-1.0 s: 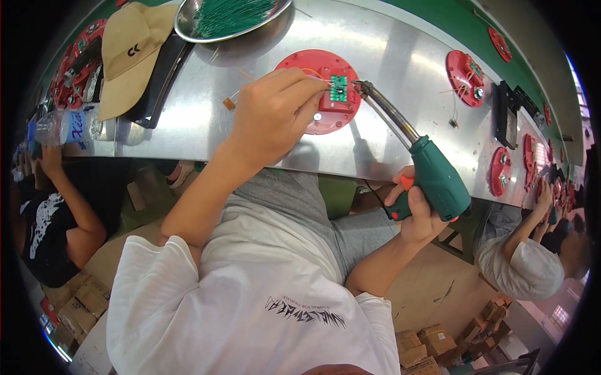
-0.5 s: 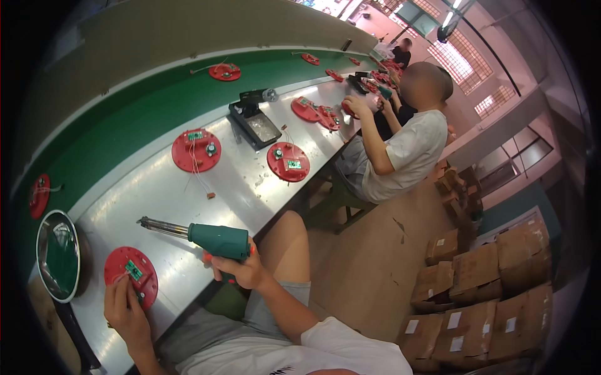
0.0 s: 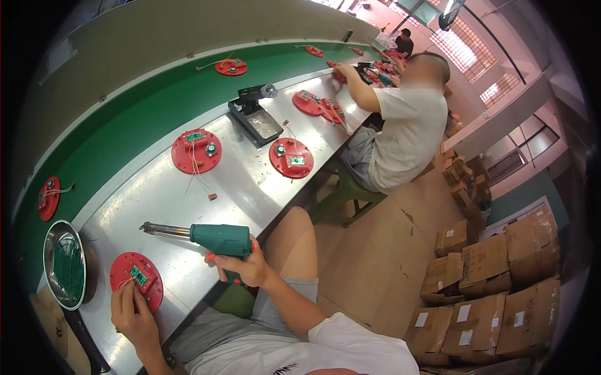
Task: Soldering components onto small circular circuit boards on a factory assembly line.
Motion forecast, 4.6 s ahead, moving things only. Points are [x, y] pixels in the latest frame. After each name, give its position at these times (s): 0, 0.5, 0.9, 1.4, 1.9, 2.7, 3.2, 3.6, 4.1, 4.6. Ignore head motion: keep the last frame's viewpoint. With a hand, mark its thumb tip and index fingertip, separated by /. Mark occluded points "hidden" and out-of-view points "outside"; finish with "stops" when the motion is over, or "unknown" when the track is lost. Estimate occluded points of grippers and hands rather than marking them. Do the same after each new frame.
green soldering gun: [214, 239] [234, 227] [217, 261] [213, 266] [213, 261] [292, 172] [271, 177] [293, 175] [280, 181] [269, 181]
red disc with circuit board: [137, 281] [137, 281] [137, 281] [137, 281] [137, 281] [137, 281] [135, 293] [150, 141] [190, 86] [190, 86]
red disc with circuit board: [49, 198] [49, 198] [49, 198] [49, 198] [49, 198] [49, 198] [49, 198] [49, 198] [97, 149] [113, 239]
left hand: [133, 291]/[129, 283] [142, 285]/[138, 278] [141, 287]/[136, 284] [142, 286]/[137, 283] [142, 287]/[138, 283] [142, 288]/[138, 283] [143, 290]/[119, 272] [146, 145]/[137, 120] [93, 150]/[80, 139] [101, 230]/[98, 204]
right hand: [219, 259]/[206, 242] [234, 250]/[222, 232] [226, 283]/[211, 258] [222, 288]/[210, 267] [223, 282]/[211, 261] [289, 208]/[268, 171] [272, 189]/[251, 186] [288, 184]/[263, 181] [269, 192]/[260, 186] [264, 185]/[255, 188]

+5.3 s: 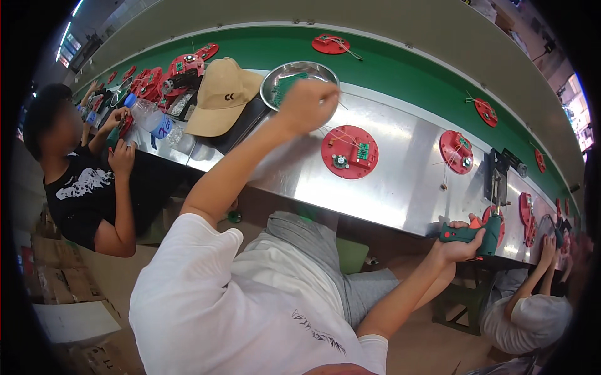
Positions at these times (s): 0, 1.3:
left hand: [334, 102]/[336, 98] [302, 66]/[302, 62]

